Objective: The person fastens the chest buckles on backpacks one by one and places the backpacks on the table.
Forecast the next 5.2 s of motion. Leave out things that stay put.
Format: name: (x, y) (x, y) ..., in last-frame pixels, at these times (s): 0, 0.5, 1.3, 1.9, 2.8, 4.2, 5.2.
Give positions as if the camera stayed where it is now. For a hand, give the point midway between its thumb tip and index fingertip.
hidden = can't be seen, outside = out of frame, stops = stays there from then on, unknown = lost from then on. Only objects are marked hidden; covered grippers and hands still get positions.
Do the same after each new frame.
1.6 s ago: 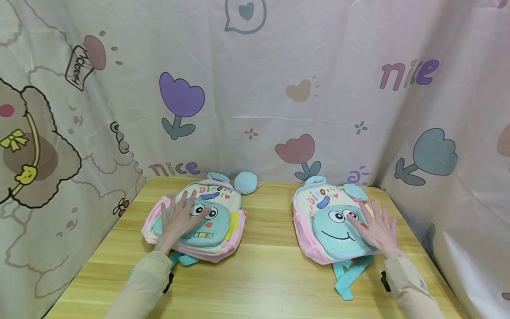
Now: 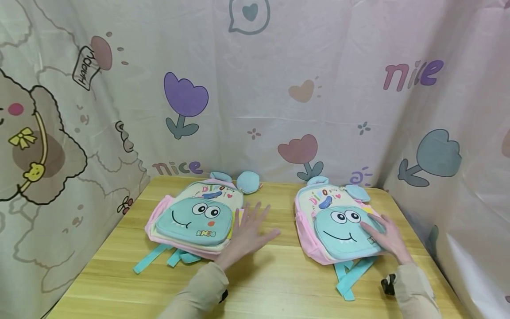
pink dinosaur backpack with teal straps: (338, 224) (338, 224) (332, 222) (326, 221) (326, 221) (328, 219) (327, 217)
left hand: (270, 220) (302, 230) (302, 233) (291, 228) (294, 231) (296, 229) unknown
right hand: (365, 221) (366, 221) (360, 224) (354, 228) (360, 227) (368, 217) (372, 208)

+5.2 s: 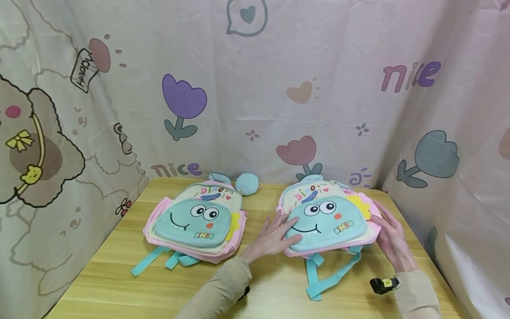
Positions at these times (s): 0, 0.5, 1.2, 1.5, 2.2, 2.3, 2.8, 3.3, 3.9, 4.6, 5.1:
pink dinosaur backpack with teal straps: (326, 218) (325, 215) (323, 209) (322, 206) (320, 203) (319, 203) (312, 203) (307, 203) (302, 203) (294, 203) (291, 204)
right hand: (371, 210) (369, 203) (361, 187) (358, 182) (345, 171) (342, 170) (330, 172) (322, 177) (308, 186) (295, 198) (297, 200)

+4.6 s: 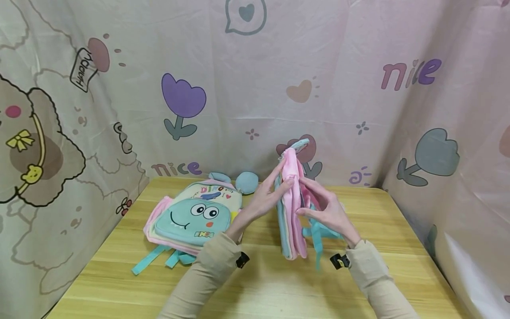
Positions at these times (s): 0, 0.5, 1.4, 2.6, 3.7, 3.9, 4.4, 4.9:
pink dinosaur backpack with teal straps: (293, 202) (290, 202) (283, 205) (305, 213) (314, 219) stops
left hand: (284, 168) (279, 169) (269, 167) (270, 196) (275, 213) (274, 216) (282, 215) (311, 222)
right hand: (294, 196) (297, 199) (296, 216) (319, 223) (333, 223) stops

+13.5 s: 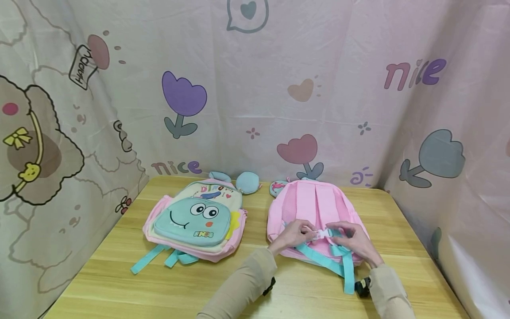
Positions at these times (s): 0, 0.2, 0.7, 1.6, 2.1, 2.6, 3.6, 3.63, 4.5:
left hand: (314, 238) (314, 238) (313, 238) (314, 239) (314, 237) (313, 234) (281, 215) (278, 213) (214, 198)
right hand: (326, 235) (326, 235) (325, 236) (325, 235) (325, 234) (327, 231) (303, 212) (300, 212) (249, 218)

